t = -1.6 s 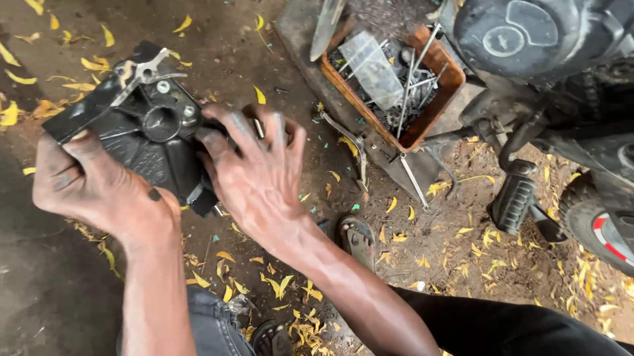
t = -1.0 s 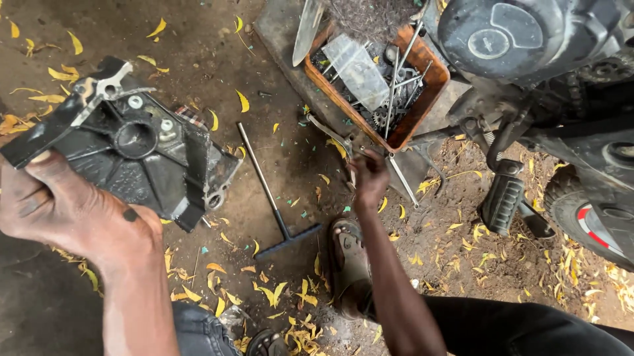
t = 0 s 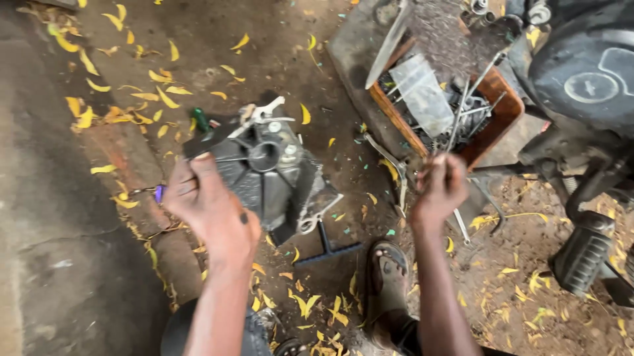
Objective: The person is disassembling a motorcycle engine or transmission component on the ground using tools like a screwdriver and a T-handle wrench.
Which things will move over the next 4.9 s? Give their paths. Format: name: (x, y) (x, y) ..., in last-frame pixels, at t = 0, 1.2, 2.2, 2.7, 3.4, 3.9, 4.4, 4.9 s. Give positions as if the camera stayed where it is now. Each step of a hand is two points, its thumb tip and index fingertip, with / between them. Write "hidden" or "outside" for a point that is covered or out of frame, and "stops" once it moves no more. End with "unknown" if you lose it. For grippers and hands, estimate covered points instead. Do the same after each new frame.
black engine side cover: (266, 170) (256, 188) (259, 192) (254, 198) (253, 196) (280, 168) (289, 130) (250, 296)
small pale metal plate with two holes: (283, 141) (290, 161) (384, 146) (358, 162) (300, 175) (379, 122) (406, 130) (182, 128)
left hand: (198, 151)/(216, 158) (197, 156)/(214, 161) (186, 154)/(208, 172) (175, 154)/(200, 151) (174, 153)/(196, 149) (201, 134)/(224, 135) (202, 117)/(230, 105) (188, 322)/(198, 299)
right hand: (436, 160)/(430, 159) (301, 167)/(306, 156) (374, 150)/(370, 146) (363, 159)/(361, 150) (339, 154)/(339, 146) (367, 129)/(362, 123) (424, 100)/(415, 90) (194, 137)/(185, 118)

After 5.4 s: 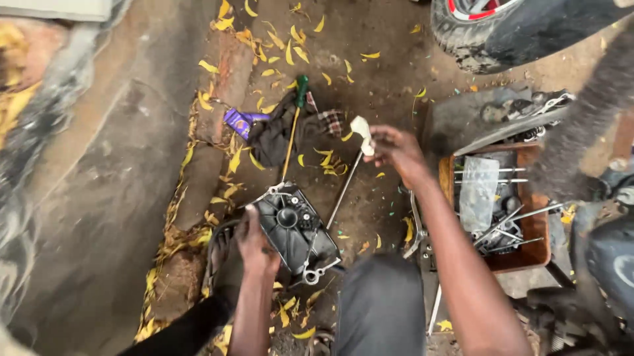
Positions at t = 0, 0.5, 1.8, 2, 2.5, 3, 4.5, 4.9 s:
black engine side cover: (293, 231) (291, 218) (331, 191) (331, 193) (332, 190) (333, 198) (247, 191) (247, 216)
small pale metal plate with two holes: (363, 135) (355, 193) hidden hidden hidden hidden hidden (352, 195)
left hand: (250, 210)/(259, 207) (255, 198)/(250, 203) (295, 177)/(307, 176) (292, 177)/(306, 181) (296, 174)/(307, 174) (293, 169)/(303, 171) (215, 177)/(230, 167) (212, 197)/(224, 187)
right hand: (371, 144)/(367, 134) (361, 203)/(361, 191) (351, 177)/(356, 161) (352, 169)/(356, 161) (353, 166)/(358, 162) (351, 178)/(349, 163) (339, 179)/(336, 172) (298, 151)/(308, 145)

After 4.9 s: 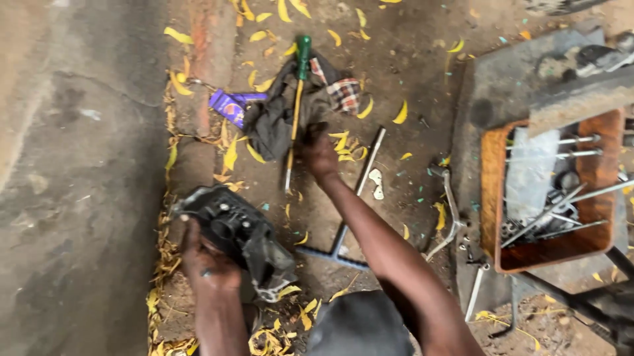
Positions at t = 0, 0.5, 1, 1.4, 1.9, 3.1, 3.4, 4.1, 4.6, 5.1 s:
black engine side cover: (238, 237) (260, 233) (277, 185) (271, 174) (266, 190) stops
green-handled yellow screwdriver: (296, 113) (319, 87) (367, 104) (346, 125) (321, 136) (334, 183) (341, 188) (338, 194) (305, 170) (316, 137)
left hand: (189, 219)/(204, 202) (213, 211)/(226, 203) (241, 156)/(245, 153) (252, 146)/(234, 140) (286, 39)/(287, 54) (233, 4)/(262, 9) outside/(265, 3) outside/(253, 6) outside (296, 19)/(284, 14)
right hand: (297, 140)/(309, 131) (324, 158)/(314, 144) (383, 140)/(372, 138) (359, 154)/(344, 149) (327, 161)/(326, 177) (350, 261)/(341, 234) (347, 272)/(337, 249) (348, 263)/(334, 248) (333, 224)/(323, 177) (330, 205)/(321, 172)

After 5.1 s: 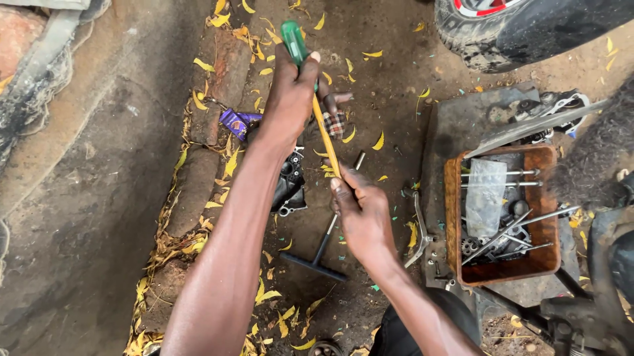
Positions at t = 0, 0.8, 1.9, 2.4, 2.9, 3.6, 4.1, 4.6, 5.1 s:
black engine side cover: (290, 183) (290, 183) (288, 188) (290, 193) (300, 190) (322, 200) stops
green-handled yellow screwdriver: (325, 136) (328, 139) (446, 144) (463, 166) (488, 240) (503, 271) (455, 278) (500, 209) (448, 264)
left hand: (316, 59)/(309, 56) (302, 13)/(304, 13) (277, 185)/(259, 173) (273, 180)/(277, 182) (274, 157)/(263, 151) (315, 168)/(309, 149) (323, 172)/(313, 151) stops
right hand: (333, 184)/(328, 161) (343, 184)/(344, 164) (379, 172)/(377, 175) (375, 179)/(385, 169) (435, 208)/(458, 209) (463, 236)/(497, 250) (416, 246)/(442, 242) (464, 195)/(480, 197) (419, 228)/(434, 230)

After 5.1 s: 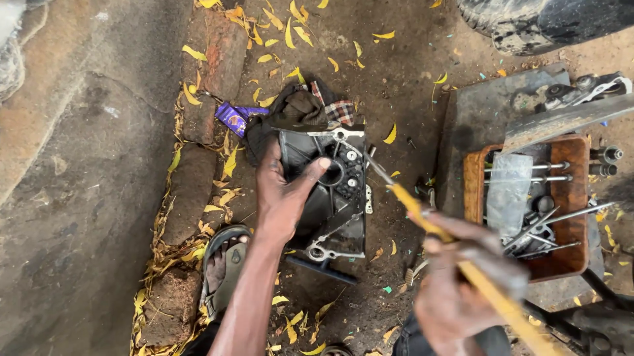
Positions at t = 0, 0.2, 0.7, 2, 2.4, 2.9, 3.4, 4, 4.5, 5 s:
black engine side cover: (327, 193) (323, 191) (320, 188) (318, 176) (320, 176) (321, 178) (317, 176) (313, 176) (321, 179) (313, 178)
green-handled yellow screwdriver: (480, 282) (510, 269) (527, 252) (499, 268) (521, 243) (520, 232) (516, 211) (507, 211) (461, 275) (505, 186)
left hand: (326, 162)/(310, 137) (322, 162)/(306, 138) (316, 160)/(301, 137) (320, 149)/(295, 129) (313, 147)/(295, 129) (315, 149)/(297, 129) (308, 148)/(290, 124) (305, 147)/(287, 121) (315, 154)/(297, 131) (304, 150)/(290, 127)
right hand: (444, 236)/(463, 239) (450, 215)/(455, 225) (457, 200)/(473, 203) (435, 223)/(450, 228) (466, 203)/(492, 208) (452, 190)/(473, 192) (454, 180)/(464, 180) (443, 178)/(455, 177) (397, 203)/(405, 204) (441, 166)/(454, 165)

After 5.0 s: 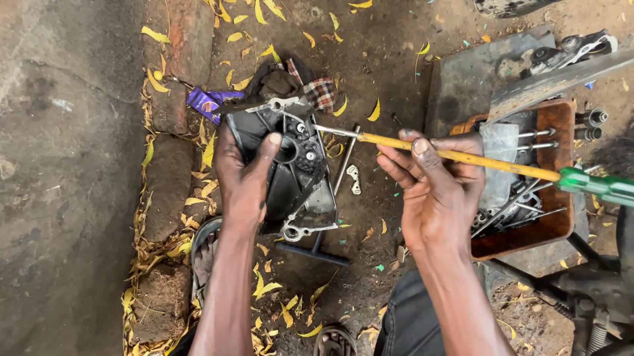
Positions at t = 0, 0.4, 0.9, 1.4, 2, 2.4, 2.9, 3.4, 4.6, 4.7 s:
black engine side cover: (289, 166) (294, 164) (332, 171) (337, 168) (325, 170) (325, 170) (323, 173) (314, 170) (326, 170) (323, 169)
green-handled yellow screwdriver: (490, 163) (549, 197) (417, 112) (409, 103) (473, 109) (481, 105) (466, 114) (481, 114) (380, 108) (433, 106)
small black rubber damper: (302, 129) (302, 129) (361, 134) (369, 133) (406, 136) (415, 145) (433, 163) (440, 162) hidden hidden
left hand: (277, 137)/(259, 113) (281, 136)/(256, 110) (328, 143)/(307, 122) (333, 143)/(312, 129) (319, 139)/(301, 120) (314, 143)/(297, 124) (315, 145)/(298, 125) (305, 144)/(286, 123) (318, 142)/(289, 123) (315, 143)/(276, 124)
right hand: (422, 146)/(436, 144) (476, 172)/(475, 168) (367, 149)/(373, 139) (369, 143)/(377, 140) (414, 150)/(418, 142) (421, 151)/(420, 132) (429, 168)/(420, 153) (436, 161)/(431, 148) (377, 147)/(370, 147) (411, 142)/(399, 141)

